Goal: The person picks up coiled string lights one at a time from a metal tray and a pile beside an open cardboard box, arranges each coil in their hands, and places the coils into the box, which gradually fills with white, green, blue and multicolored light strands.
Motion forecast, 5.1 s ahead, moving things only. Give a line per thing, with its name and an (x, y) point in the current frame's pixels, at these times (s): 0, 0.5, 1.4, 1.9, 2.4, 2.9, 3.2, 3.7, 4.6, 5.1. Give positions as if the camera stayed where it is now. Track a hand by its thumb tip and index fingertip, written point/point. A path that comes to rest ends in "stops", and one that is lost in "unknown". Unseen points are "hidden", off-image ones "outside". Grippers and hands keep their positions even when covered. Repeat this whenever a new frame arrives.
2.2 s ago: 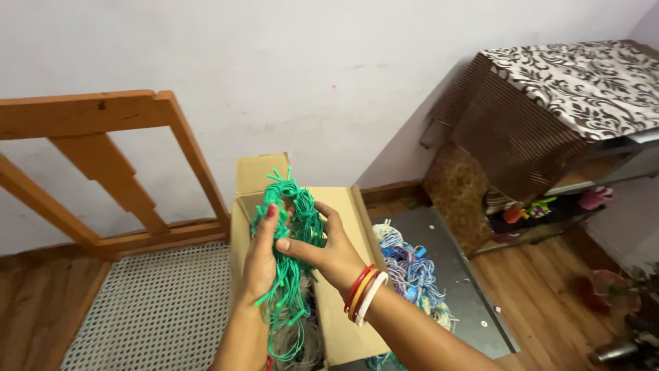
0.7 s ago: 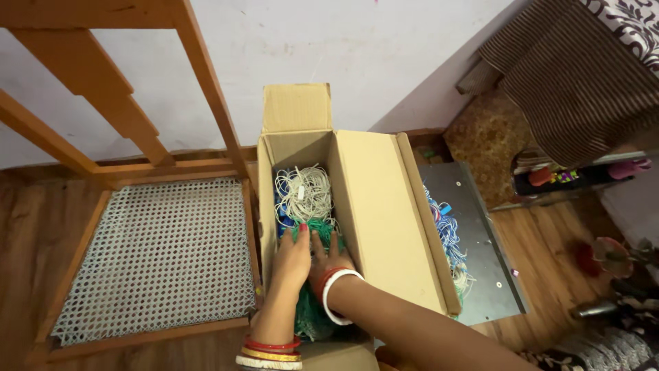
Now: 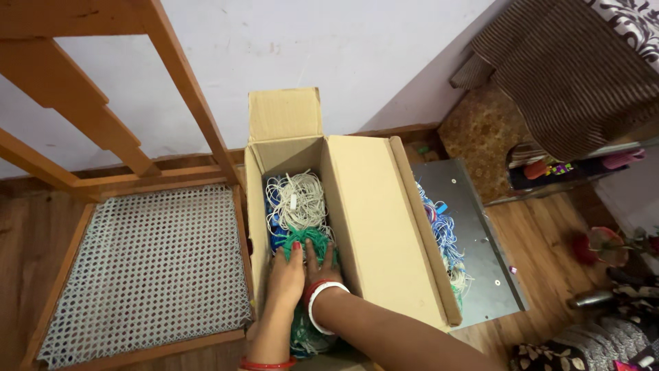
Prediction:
green string light coil: (307, 263) (306, 289) (304, 280) (306, 282) (309, 275) stops
red, white and blue string light coil: (430, 236) (430, 236) (430, 236) (430, 236) (430, 236) (430, 236) (430, 236) (430, 236) (430, 236) (409, 242)
left hand: (297, 243)/(279, 246) (292, 226)/(273, 226) (275, 220)/(257, 219) (277, 218)/(258, 218) (290, 214)/(291, 215) (371, 176)/(368, 169) (431, 175)/(423, 166) (463, 194)/(447, 185) (420, 252)/(392, 244) (406, 267)/(380, 259)
right hand: (308, 285)/(299, 252) (303, 268)/(292, 241) (319, 260)/(303, 238) (320, 258)/(306, 240) (301, 256)/(294, 220) (386, 200)/(375, 178) (450, 196)/(433, 176) (497, 204)/(480, 198) (432, 237)/(428, 232) (399, 246)/(395, 225)

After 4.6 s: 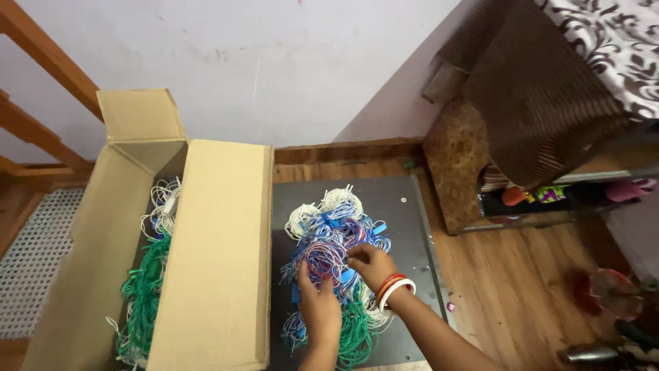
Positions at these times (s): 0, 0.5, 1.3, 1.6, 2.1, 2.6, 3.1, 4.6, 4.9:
red, white and blue string light coil: (324, 262) (317, 264) (322, 267) (342, 257) (362, 245) (368, 231) (371, 228) (340, 246) (327, 248)
left hand: (326, 276)/(303, 263) (318, 291)/(295, 278) (327, 289)/(299, 276) (308, 263)/(296, 266) (317, 238)/(338, 235) (348, 197)/(351, 187) (344, 194)/(338, 173) (288, 185)/(338, 166) (264, 187)/(326, 165)
right hand: (350, 261)/(351, 255) (326, 267)/(328, 243) (341, 277)/(339, 266) (360, 260)/(365, 251) (391, 228)/(393, 225) (381, 201)/(385, 200) (392, 195)/(371, 184) (379, 218)/(416, 164) (411, 195)/(359, 175)

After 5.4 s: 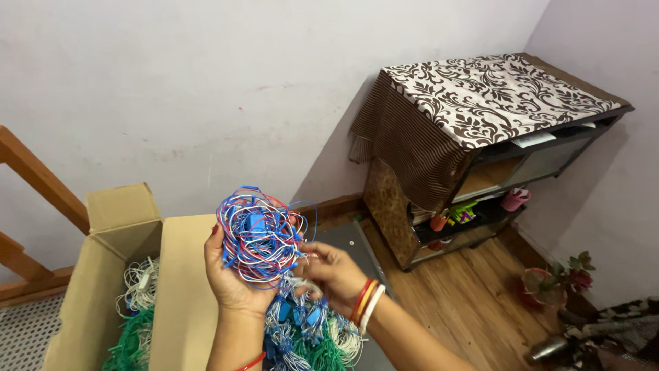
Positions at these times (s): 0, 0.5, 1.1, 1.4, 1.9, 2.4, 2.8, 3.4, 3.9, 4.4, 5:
red, white and blue string light coil: (258, 237) (279, 245) (274, 234) (282, 229) (304, 240) (311, 247) (306, 247) (260, 247) (209, 259) (172, 263) (149, 275)
left hand: (215, 223)/(253, 204) (245, 230)/(264, 218) (259, 228)/(273, 214) (237, 229)/(259, 207) (269, 217)/(273, 207) (294, 222)/(295, 211) (294, 234)/(280, 216) (242, 227)/(232, 211) (169, 231)/(181, 217) (50, 264)/(85, 250) (67, 272)/(95, 259)
right hand: (300, 265)/(293, 249) (312, 227)/(299, 214) (273, 248)/(282, 207) (273, 238)/(281, 203) (317, 218)/(299, 219) (329, 217)/(304, 218) (351, 212)/(320, 210) (260, 235)/(273, 211) (202, 245)/(220, 221) (171, 251)/(190, 234) (145, 262)/(164, 246)

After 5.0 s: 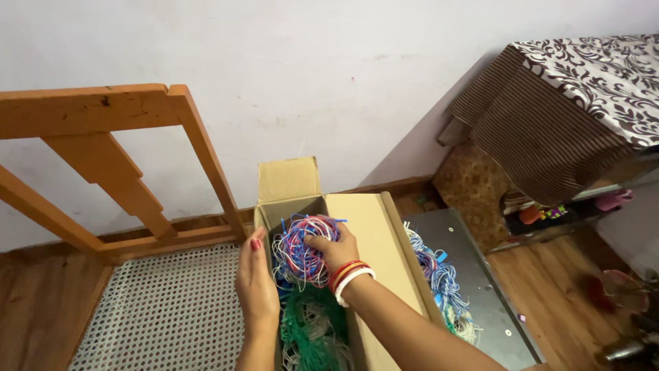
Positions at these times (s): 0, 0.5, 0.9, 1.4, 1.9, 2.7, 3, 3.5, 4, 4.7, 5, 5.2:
red, white and blue string light coil: (307, 249) (293, 251) (290, 249) (284, 245) (293, 250) stops
left hand: (253, 243)/(263, 230) (263, 257)/(267, 244) (264, 262)/(266, 247) (266, 264)/(265, 248) (274, 266)/(268, 249) (280, 269)/(269, 249) (281, 267)/(271, 248) (281, 266)/(270, 248) (284, 265)/(273, 246) (287, 280)/(283, 252) (297, 293)/(291, 266) (298, 300)/(288, 272)
right hand: (307, 237)/(315, 221) (291, 243)/(302, 230) (288, 245)/(299, 231) (288, 241)/(301, 215) (274, 264)/(284, 236) (274, 267)/(284, 239) (276, 267)/(296, 236) (277, 267)/(298, 237) (288, 274)/(298, 242) (313, 363)/(297, 322) (294, 367)/(286, 348) (286, 366)/(282, 343)

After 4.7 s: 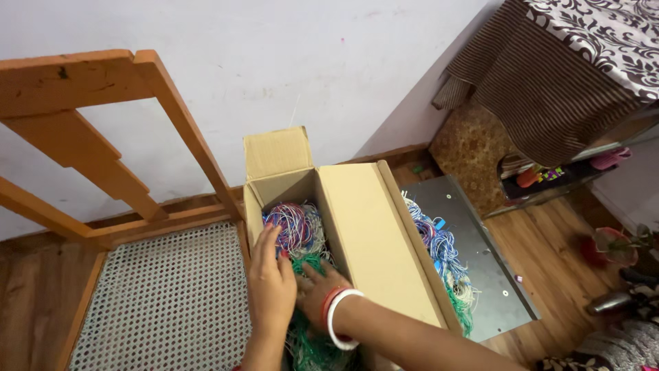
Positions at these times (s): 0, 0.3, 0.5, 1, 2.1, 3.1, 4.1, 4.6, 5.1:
blue and white string light bundle: hidden hidden hidden hidden hidden (463, 313) (386, 311) (389, 297) (442, 241)
left hand: (281, 254)/(275, 228) (291, 267)/(284, 241) (293, 274)/(281, 247) (298, 273)/(282, 258) (303, 236)/(307, 230) (433, 206)/(422, 199) (389, 299)/(376, 291) (390, 308)/(375, 299) (412, 241)/(394, 231)
right hand: (313, 332)/(295, 294) (295, 337)/(287, 319) (287, 336)/(282, 315) (318, 318)/(309, 274) (327, 252)/(320, 239) (503, 211)/(485, 209) (395, 309)/(397, 292) (406, 304)/(405, 287) (466, 238)/(451, 228)

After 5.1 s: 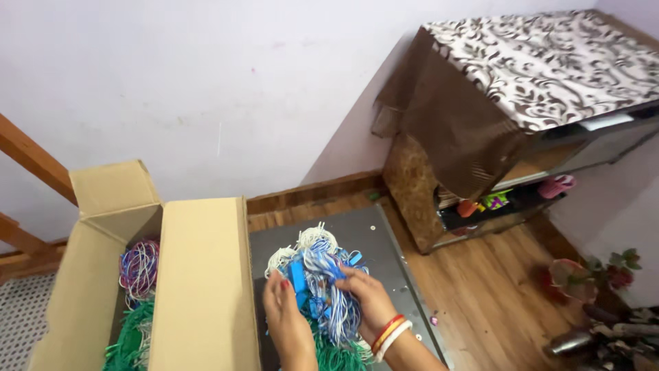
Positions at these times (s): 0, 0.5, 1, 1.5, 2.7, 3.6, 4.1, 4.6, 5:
blue and white string light bundle: (325, 283) (324, 240) (329, 232) (320, 247) (315, 261) (282, 265) (237, 262) (163, 276) (129, 291)
left hand: (283, 284)/(275, 272) (252, 243)/(264, 225) (267, 269)/(308, 261) (252, 227)/(284, 216) (245, 244)/(270, 216) (270, 248)/(252, 213) (227, 253)/(214, 215) (118, 263)/(138, 225) (54, 280)/(98, 243)
right hand: (342, 281)/(333, 269) (350, 230)/(314, 232) (358, 217)/(313, 204) (344, 239)/(307, 237) (338, 249)/(301, 245) (293, 255)/(287, 225) (251, 255)/(242, 225) (162, 271)/(171, 236) (109, 288)/(143, 245)

